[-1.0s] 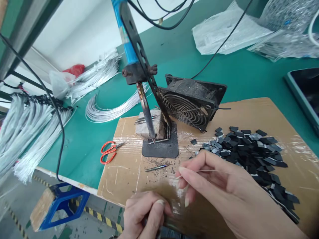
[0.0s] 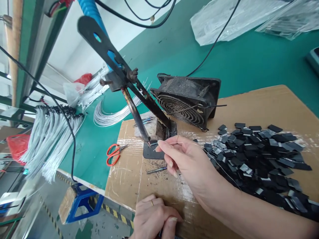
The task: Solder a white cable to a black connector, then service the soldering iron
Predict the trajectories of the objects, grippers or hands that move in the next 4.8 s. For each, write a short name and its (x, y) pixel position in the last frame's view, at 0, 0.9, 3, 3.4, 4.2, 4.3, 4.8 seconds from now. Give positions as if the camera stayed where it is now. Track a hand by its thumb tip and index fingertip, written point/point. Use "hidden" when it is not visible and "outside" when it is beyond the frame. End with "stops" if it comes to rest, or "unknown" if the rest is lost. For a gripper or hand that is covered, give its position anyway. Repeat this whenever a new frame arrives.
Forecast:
thin solder wire: (172, 143) (167, 139) hidden hidden outside outside outside
metal soldering iron tip: (157, 171) (157, 171) (163, 236) (173, 228) (179, 224) (178, 225) (180, 227)
flat metal file: hidden hidden hidden hidden (183, 210) (184, 212) (183, 230)
left hand: (176, 208)/(182, 226) (172, 202)/(183, 223) outside outside (166, 231)/outside (165, 229)/outside (165, 235)/outside

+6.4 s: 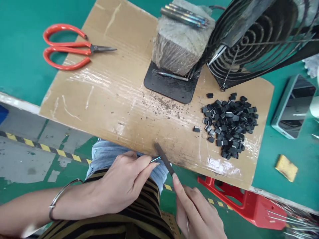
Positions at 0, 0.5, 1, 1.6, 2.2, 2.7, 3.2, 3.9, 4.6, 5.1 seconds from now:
thin solder wire: (187, 224) hidden hidden hidden (184, 220) (187, 221) (187, 224) (187, 221) (188, 218) (186, 217)
flat metal file: (165, 161) (163, 147) (162, 146) (162, 149) (163, 145) (167, 163) (164, 146) (163, 148) (164, 154) (165, 155)
left hand: (148, 163)/(148, 180) (148, 164)/(145, 179) (150, 164)/(147, 183) (151, 163)/(147, 183) (152, 160)/(144, 187) (151, 163)/(143, 187) (152, 162)/(145, 182) (151, 163)/(143, 182) (151, 164)/(143, 180) (151, 162)/(140, 180)
right hand: (183, 185)/(180, 173) (183, 186)/(182, 175) (179, 175)/(178, 162) (181, 181)/(181, 169) (181, 183)/(178, 173) stops

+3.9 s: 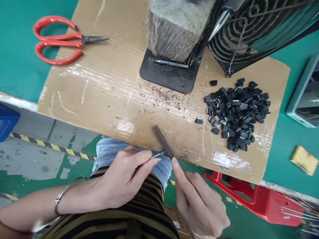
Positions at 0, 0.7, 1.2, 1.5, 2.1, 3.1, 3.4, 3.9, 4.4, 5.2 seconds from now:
thin solder wire: (190, 219) (191, 215) (189, 215) (189, 219) (193, 224) (192, 227) (192, 227) (192, 226) (192, 228) (191, 224)
flat metal file: (164, 143) (165, 149) (167, 151) (167, 155) (167, 157) (164, 149) (163, 138) (168, 157) (163, 139) (167, 158)
left hand: (151, 158)/(143, 178) (151, 160)/(143, 176) (152, 158)/(140, 176) (151, 161)/(144, 176) (152, 158)/(141, 176) (152, 158)/(150, 181) (153, 157)/(153, 179) (152, 159)/(150, 178) (152, 160)/(149, 179) (152, 159)/(147, 181)

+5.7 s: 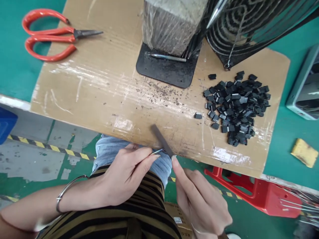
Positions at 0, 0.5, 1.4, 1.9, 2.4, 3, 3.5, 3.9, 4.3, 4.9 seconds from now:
thin solder wire: (192, 226) (192, 224) (191, 220) (190, 221) (191, 225) (191, 217) (191, 221) (192, 228) (191, 218) (191, 225)
flat metal file: (164, 142) (164, 150) (162, 138) (167, 155) (162, 141) (166, 151) (160, 134) (164, 145) (168, 153) (161, 138)
left hand: (152, 155)/(143, 175) (152, 155)/(145, 175) (153, 152)/(141, 174) (153, 154)/(139, 176) (150, 155)/(142, 173) (150, 155)/(140, 174) (148, 156)/(141, 173) (153, 152)/(138, 172) (151, 154)/(137, 173) (149, 155)/(150, 176)
right hand: (185, 177)/(181, 168) (183, 177)/(180, 166) (183, 175)/(181, 168) (183, 175)/(181, 165) (184, 177)/(181, 169) (184, 174)/(181, 164) (182, 172)/(179, 161) (182, 173)/(178, 165) (183, 174)/(181, 165) (180, 172)/(178, 162)

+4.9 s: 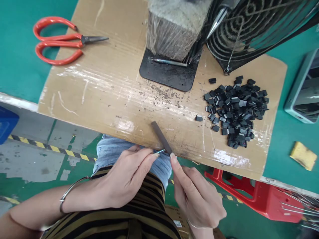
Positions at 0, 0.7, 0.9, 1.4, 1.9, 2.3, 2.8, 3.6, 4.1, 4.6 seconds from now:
thin solder wire: (192, 224) (192, 221) (191, 221) (192, 224) (190, 220) (189, 216) (191, 219) (192, 221) (194, 230) (209, 221)
flat metal file: (163, 139) (161, 134) (168, 154) (161, 135) (167, 155) (167, 153) (161, 139) (166, 152) (164, 143) (176, 142)
left hand: (151, 156)/(152, 176) (152, 157)/(150, 176) (152, 156)/(149, 177) (150, 158)/(149, 175) (151, 159)/(148, 175) (152, 153)/(149, 176) (154, 152)/(145, 174) (150, 160)/(144, 175) (154, 157)/(144, 176) (153, 157)/(144, 173)
right hand: (181, 173)/(180, 163) (183, 173)/(179, 162) (184, 176)/(183, 165) (181, 174)/(179, 163) (183, 176)/(180, 165) (182, 175)/(182, 167) (181, 173)/(180, 166) (184, 175)/(183, 164) (184, 176)/(181, 167) (185, 172)/(189, 159)

